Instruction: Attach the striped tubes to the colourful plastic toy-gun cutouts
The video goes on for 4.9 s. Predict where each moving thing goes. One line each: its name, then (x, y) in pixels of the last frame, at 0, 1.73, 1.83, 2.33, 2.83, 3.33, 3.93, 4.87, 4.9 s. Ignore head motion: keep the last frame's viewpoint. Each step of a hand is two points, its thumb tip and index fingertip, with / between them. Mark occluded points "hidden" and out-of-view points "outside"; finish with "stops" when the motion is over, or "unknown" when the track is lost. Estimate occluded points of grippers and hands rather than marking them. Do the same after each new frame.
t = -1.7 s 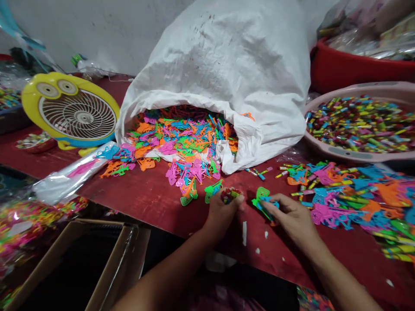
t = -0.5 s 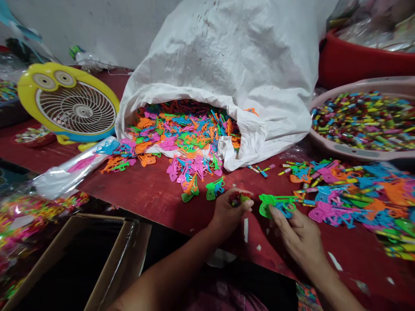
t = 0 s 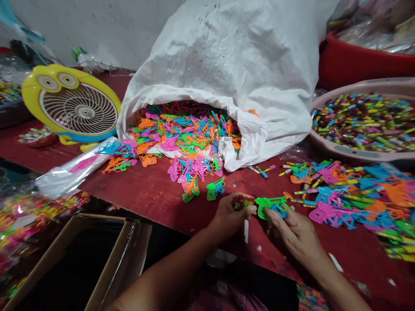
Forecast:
green and blue toy-gun cutouts: (215, 188) (215, 188) (215, 188) (237, 197) (254, 217) (270, 197) (266, 196) hidden hidden
bunch of striped tubes: (243, 201) (209, 198) (207, 201) (214, 199) (236, 196) (238, 199) (240, 200) (220, 189) (220, 189)
left hand: (262, 208)/(254, 208) (221, 198)/(219, 198) (219, 197)/(217, 196) (227, 195)/(225, 195) (253, 200)/(247, 203) (252, 201)/(244, 195) (254, 204)/(248, 200) (232, 193)/(228, 184) (231, 192)/(227, 185)

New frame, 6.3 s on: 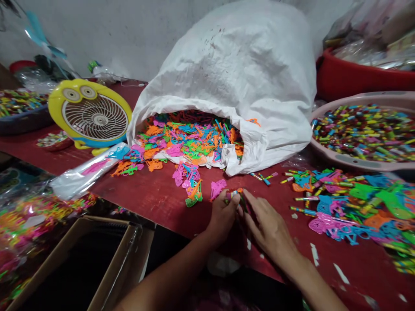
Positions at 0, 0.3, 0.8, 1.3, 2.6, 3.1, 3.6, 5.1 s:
pink and green toy-gun cutouts: hidden (242, 211) (267, 214) (268, 200) (266, 200) hidden hidden hidden
orange and blue toy-gun cutouts: hidden hidden hidden hidden (228, 199) (228, 199) (229, 205) (260, 208)
bunch of striped tubes: (230, 195) (229, 195) (234, 197) (243, 206) (246, 211) (206, 193) (207, 192) (238, 207)
left hand: (242, 193)/(241, 204) (241, 194)/(239, 198) (246, 196)/(244, 197) (257, 207)/(253, 205) (253, 213)/(257, 210) (219, 185)/(220, 185) (214, 185)/(216, 185) (250, 207)/(252, 209)
right hand: (248, 213)/(244, 191) (247, 212)/(245, 197) (262, 217)/(261, 218) (264, 203)/(266, 205) (261, 205)/(265, 206) unknown

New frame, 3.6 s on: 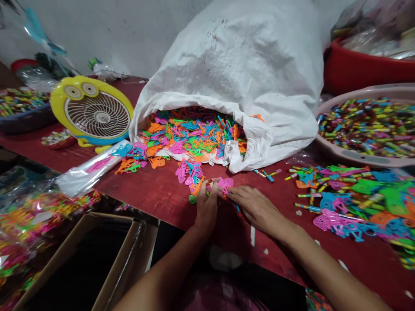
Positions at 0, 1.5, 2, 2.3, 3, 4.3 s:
orange and blue toy-gun cutouts: (233, 201) (265, 205) (267, 205) (271, 208) hidden hidden
pink toy-gun cutouts: (225, 184) (225, 184) (225, 184) (225, 184) (225, 192) (295, 210)
bunch of striped tubes: (210, 189) (242, 204) (248, 206) (253, 209) (216, 192) (259, 204)
left hand: (217, 182)/(220, 182) (254, 204)/(256, 206) (255, 211)/(260, 211) (259, 211)/(266, 216) (220, 191)/(221, 197) (268, 208)/(270, 206)
right hand: (241, 205)/(224, 198) (264, 212)/(264, 218) (267, 210)/(268, 224) (270, 210)/(271, 224) (241, 198)/(226, 189) (286, 214)/(283, 218)

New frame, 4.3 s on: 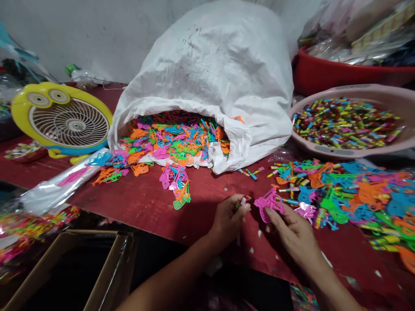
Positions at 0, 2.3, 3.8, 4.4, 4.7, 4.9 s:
pink toy-gun cutouts: (269, 205) hidden (302, 213) stops
green and orange toy-gun cutouts: (182, 198) (197, 198) (250, 209) (244, 221) (250, 220) (265, 211)
bunch of striped tubes: (241, 202) hidden (233, 202) (234, 200) (236, 201) (230, 197)
left hand: (249, 205)/(252, 204) (246, 235)/(244, 225) (238, 203)/(242, 202) (241, 203)/(243, 199) (240, 204)/(242, 197) (236, 200)/(237, 196)
right hand: (266, 210)/(264, 214) (186, 189)/(174, 184) (255, 204)/(258, 198) (252, 224)/(242, 212) (255, 223)/(247, 215) (262, 215)/(262, 215)

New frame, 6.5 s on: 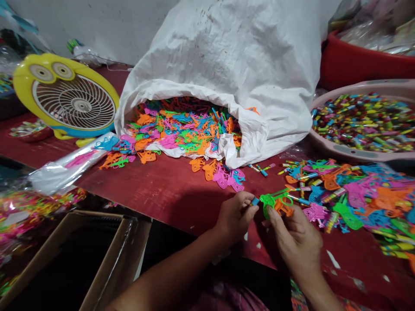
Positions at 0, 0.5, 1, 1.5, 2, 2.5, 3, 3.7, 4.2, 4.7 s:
green and orange toy-gun cutouts: (275, 203) (275, 199) (305, 208) (346, 221) stops
blue striped tube: (262, 171) (262, 171) (262, 171) (246, 169) (242, 187) (238, 186) (235, 191) hidden hidden hidden
yellow striped tube: (254, 168) (254, 168) (254, 168) (256, 179) (260, 190) (255, 189) (256, 197) hidden hidden hidden
small bundle of striped tubes: hidden hidden hidden hidden hidden hidden hidden (229, 190) (229, 183) (241, 181)
left hand: (257, 208)/(257, 204) (260, 212)/(263, 212) (238, 195)/(242, 189) (235, 172)/(236, 159) (240, 187)/(234, 189) (230, 189)/(230, 185) (228, 190)/(225, 191) (225, 186)/(223, 190) (224, 185)/(222, 184) (259, 175)/(253, 182)
right hand: (269, 212)/(271, 213) (271, 207)/(269, 210) (313, 180)/(313, 167) (249, 173)/(245, 166) (265, 199)/(257, 185) (261, 193)/(258, 195) (257, 191)/(249, 193) (241, 194)/(234, 191) (236, 189)/(234, 193) (250, 185)/(246, 187)

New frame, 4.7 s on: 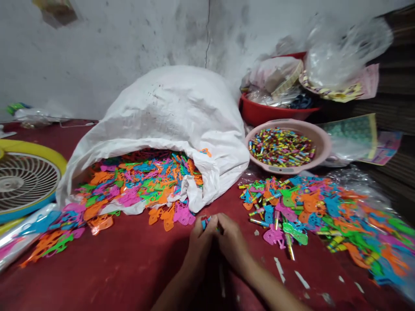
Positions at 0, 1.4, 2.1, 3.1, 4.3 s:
small bundle of striped tubes: (206, 223) (214, 198) (204, 213) hidden hidden
handful of striped tubes: hidden (281, 150) (219, 224) (203, 227) (190, 248)
left hand: (217, 213)/(216, 221) (225, 192)/(222, 196) (214, 207)/(214, 208) (208, 212)/(208, 216) (202, 244)/(204, 242)
right hand: (215, 224)/(212, 227) (276, 145)/(276, 146) (213, 212)/(209, 198) (213, 241)/(198, 236) (196, 263)/(188, 222)

